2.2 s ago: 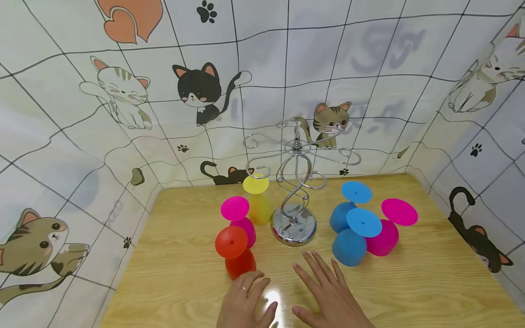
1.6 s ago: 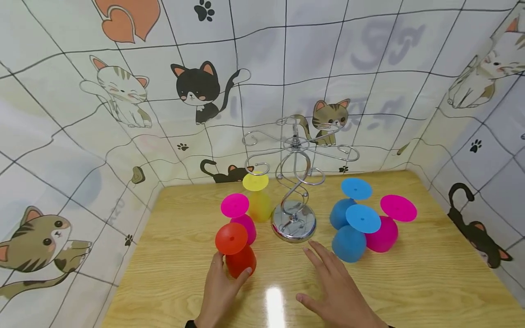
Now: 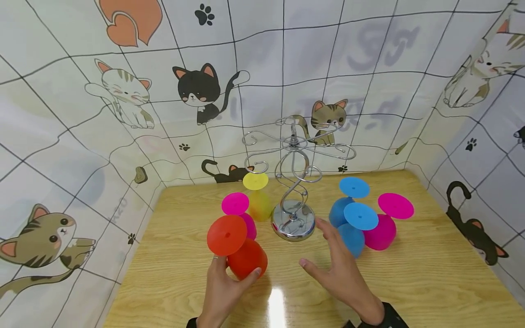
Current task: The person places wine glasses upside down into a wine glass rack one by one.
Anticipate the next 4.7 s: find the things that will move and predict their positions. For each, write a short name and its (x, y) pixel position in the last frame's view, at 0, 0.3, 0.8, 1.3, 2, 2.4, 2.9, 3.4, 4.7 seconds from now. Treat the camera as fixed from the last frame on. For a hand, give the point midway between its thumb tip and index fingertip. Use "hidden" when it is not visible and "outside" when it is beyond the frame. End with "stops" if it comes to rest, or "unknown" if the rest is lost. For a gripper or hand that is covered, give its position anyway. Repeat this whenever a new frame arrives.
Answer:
red plastic wine glass: (240, 251) (242, 249) (270, 249) (274, 249) (276, 251) (281, 244) (349, 204) (349, 186) (307, 187)
left hand: (254, 256) (256, 250) (281, 245) (292, 246) (294, 248) (290, 247) (275, 261) (273, 266) (269, 265)
right hand: (311, 240) (306, 242) (287, 262) (296, 255) (296, 254) (303, 246) (347, 214) (349, 197) (309, 197)

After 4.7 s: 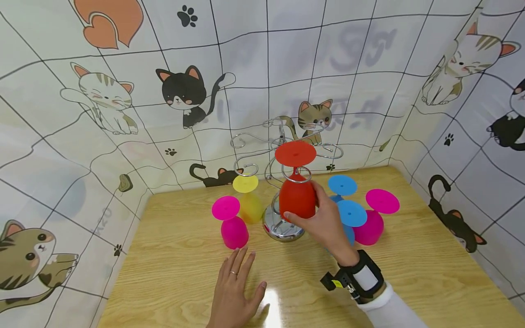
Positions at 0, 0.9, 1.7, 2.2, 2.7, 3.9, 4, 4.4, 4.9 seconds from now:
red plastic wine glass: (297, 187) (296, 198) (299, 203) stops
left hand: (263, 267) (264, 269) (263, 269) (263, 269) (264, 270) (272, 269) stops
right hand: (299, 197) (297, 209) (302, 212) (304, 210) (308, 211) (380, 232) (371, 233) (350, 231) (344, 232)

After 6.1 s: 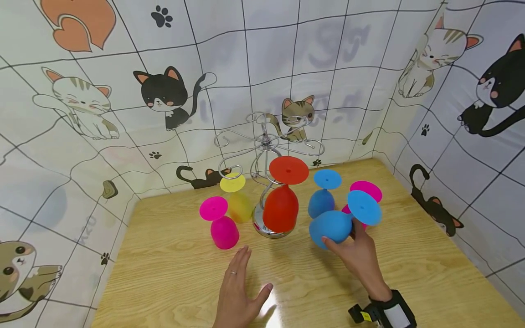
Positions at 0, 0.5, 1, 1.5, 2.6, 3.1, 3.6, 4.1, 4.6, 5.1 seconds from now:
blue plastic wine glass: (341, 223) (338, 230) (326, 237) (311, 246) (297, 249) (284, 245) (264, 240) (246, 230) (243, 211) (249, 198)
left hand: (264, 266) (275, 261) (292, 256) (296, 260) (288, 259) (282, 256) (270, 249) (252, 239) (248, 220) (254, 209)
right hand: (340, 226) (336, 232) (322, 242) (303, 249) (289, 253) (282, 247) (286, 250) (310, 255) (327, 257) (333, 258)

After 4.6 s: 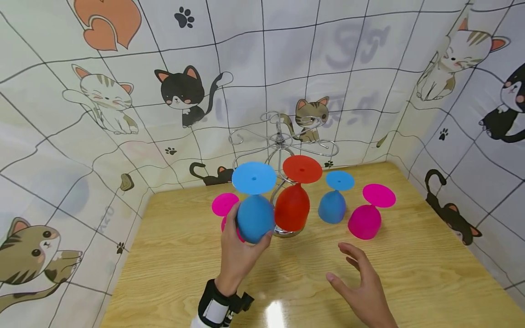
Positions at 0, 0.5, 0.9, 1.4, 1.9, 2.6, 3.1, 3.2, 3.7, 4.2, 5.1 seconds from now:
blue plastic wine glass: (255, 208) (261, 196) (261, 187) (259, 182) (248, 183) (251, 192) (257, 196) (256, 196) stops
left hand: (259, 218) (266, 206) (265, 198) (262, 191) (254, 193) (256, 202) (263, 205) (262, 205) (261, 203) (257, 208) (271, 247)
right hand: (337, 258) (343, 259) (341, 259) (341, 258) (338, 258) (339, 258) (340, 258) (340, 258) (341, 258) (347, 244) (395, 214)

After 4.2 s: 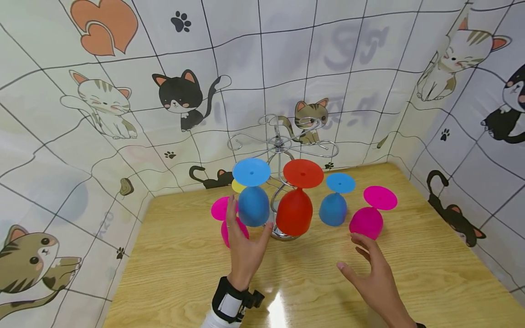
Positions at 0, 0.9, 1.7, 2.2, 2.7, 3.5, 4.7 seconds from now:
pink plastic wine glass: (370, 217) (370, 217) (370, 216) (370, 217) (371, 215) (377, 211) (361, 229)
left hand: (257, 212) (271, 251) (277, 258) (275, 260) (276, 260) (279, 262) (309, 258)
right hand: (348, 248) (397, 217) (378, 215) (375, 218) (375, 220) (379, 216) (358, 235)

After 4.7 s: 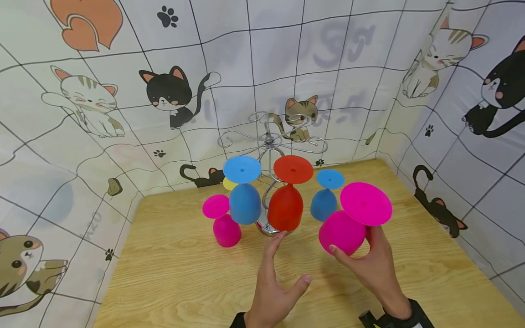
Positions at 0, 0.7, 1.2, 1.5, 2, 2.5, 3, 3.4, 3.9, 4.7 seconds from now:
pink plastic wine glass: (350, 223) (340, 231) (333, 234) (325, 237) (321, 236) (324, 235) (337, 218) (348, 190) (353, 170) (337, 156)
left hand: (299, 253) (335, 238) (338, 237) (339, 242) (340, 239) (342, 240) (325, 243) (297, 260) (279, 269) (275, 273)
right hand: (347, 229) (340, 239) (335, 244) (334, 246) (331, 242) (336, 240) (343, 223) (350, 198) (353, 177) (338, 161)

